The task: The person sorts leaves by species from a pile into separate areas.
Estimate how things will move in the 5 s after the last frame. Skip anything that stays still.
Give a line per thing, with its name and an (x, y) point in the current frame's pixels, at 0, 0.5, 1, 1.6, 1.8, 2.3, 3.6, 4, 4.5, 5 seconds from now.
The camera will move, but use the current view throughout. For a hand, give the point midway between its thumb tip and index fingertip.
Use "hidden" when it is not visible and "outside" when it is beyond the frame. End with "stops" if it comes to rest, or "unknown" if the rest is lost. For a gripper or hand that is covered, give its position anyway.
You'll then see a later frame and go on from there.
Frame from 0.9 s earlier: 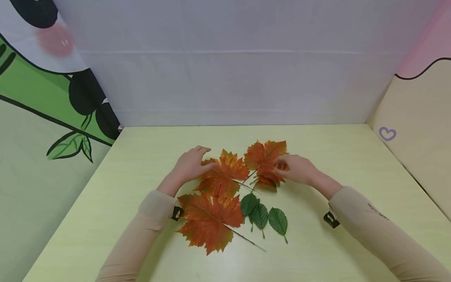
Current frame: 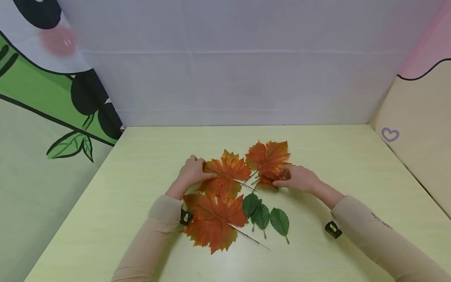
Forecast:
small orange leaf: hidden (280, 171) (288, 167) (295, 163) (298, 158) (295, 157) (316, 139) (325, 136) (337, 139) (339, 139)
left hand: (205, 169) (204, 169) (205, 169) (207, 167) (207, 166) (208, 165) (208, 162) (204, 157) stops
right hand: (271, 180) (271, 172) (278, 162) (289, 153) (292, 154) (285, 157) (311, 141) (321, 138) (332, 144) (335, 143)

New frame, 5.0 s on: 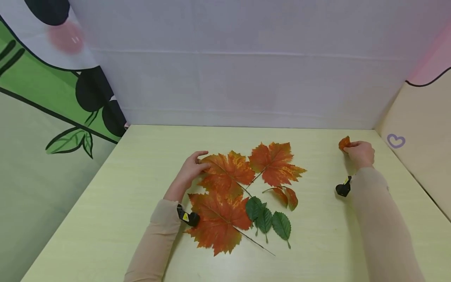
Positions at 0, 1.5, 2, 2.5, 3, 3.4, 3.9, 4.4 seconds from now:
small orange leaf: (292, 198) (292, 198) (292, 198) (292, 198) (290, 200) (283, 194) (285, 184) (295, 168)
right hand: (339, 147) (326, 151) (301, 167) (282, 185) (279, 192) (283, 192) (287, 182) (297, 169)

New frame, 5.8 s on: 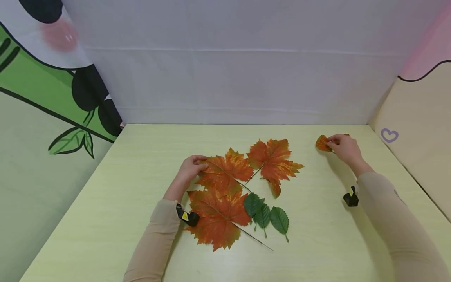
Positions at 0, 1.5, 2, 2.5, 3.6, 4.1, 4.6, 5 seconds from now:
small orange leaf: (275, 188) (275, 188) (275, 188) (275, 188) (274, 188) (268, 179) (282, 160) (297, 148)
right hand: (320, 142) (329, 140) (318, 146) (288, 161) (264, 184) (268, 178) (281, 157) (294, 147)

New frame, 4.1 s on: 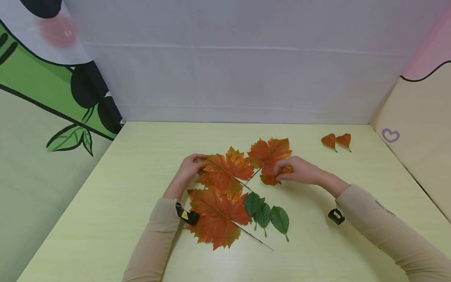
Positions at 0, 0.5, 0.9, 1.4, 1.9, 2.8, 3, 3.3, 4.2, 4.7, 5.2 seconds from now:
small orange leaf: (269, 179) (283, 160) (298, 147) (312, 141) stops
small green leaf: (279, 219) (279, 219) (279, 219) (279, 219) (279, 219) (279, 219) (279, 219) (279, 219) (279, 220) (289, 208) (308, 188)
right hand: (269, 178) (282, 156) (295, 147) (307, 138) (312, 138) (310, 156) (303, 165) (291, 180) (271, 212) (280, 203) (300, 184)

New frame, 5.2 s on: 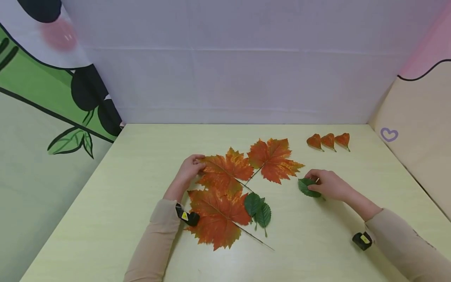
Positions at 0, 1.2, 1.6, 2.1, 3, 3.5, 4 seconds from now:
small green leaf: (308, 187) (346, 161) (350, 160) (354, 161) stops
right hand: (300, 184) (341, 159) (347, 158) (352, 158) (302, 176) (278, 193) (263, 206)

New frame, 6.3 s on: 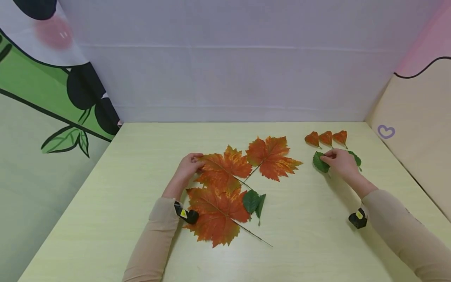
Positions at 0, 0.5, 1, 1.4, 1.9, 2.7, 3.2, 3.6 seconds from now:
small green leaf: (321, 162) (334, 156) stops
right hand: (316, 157) (329, 154) (330, 153) (329, 154) (300, 168) (262, 198) (256, 199) (263, 197)

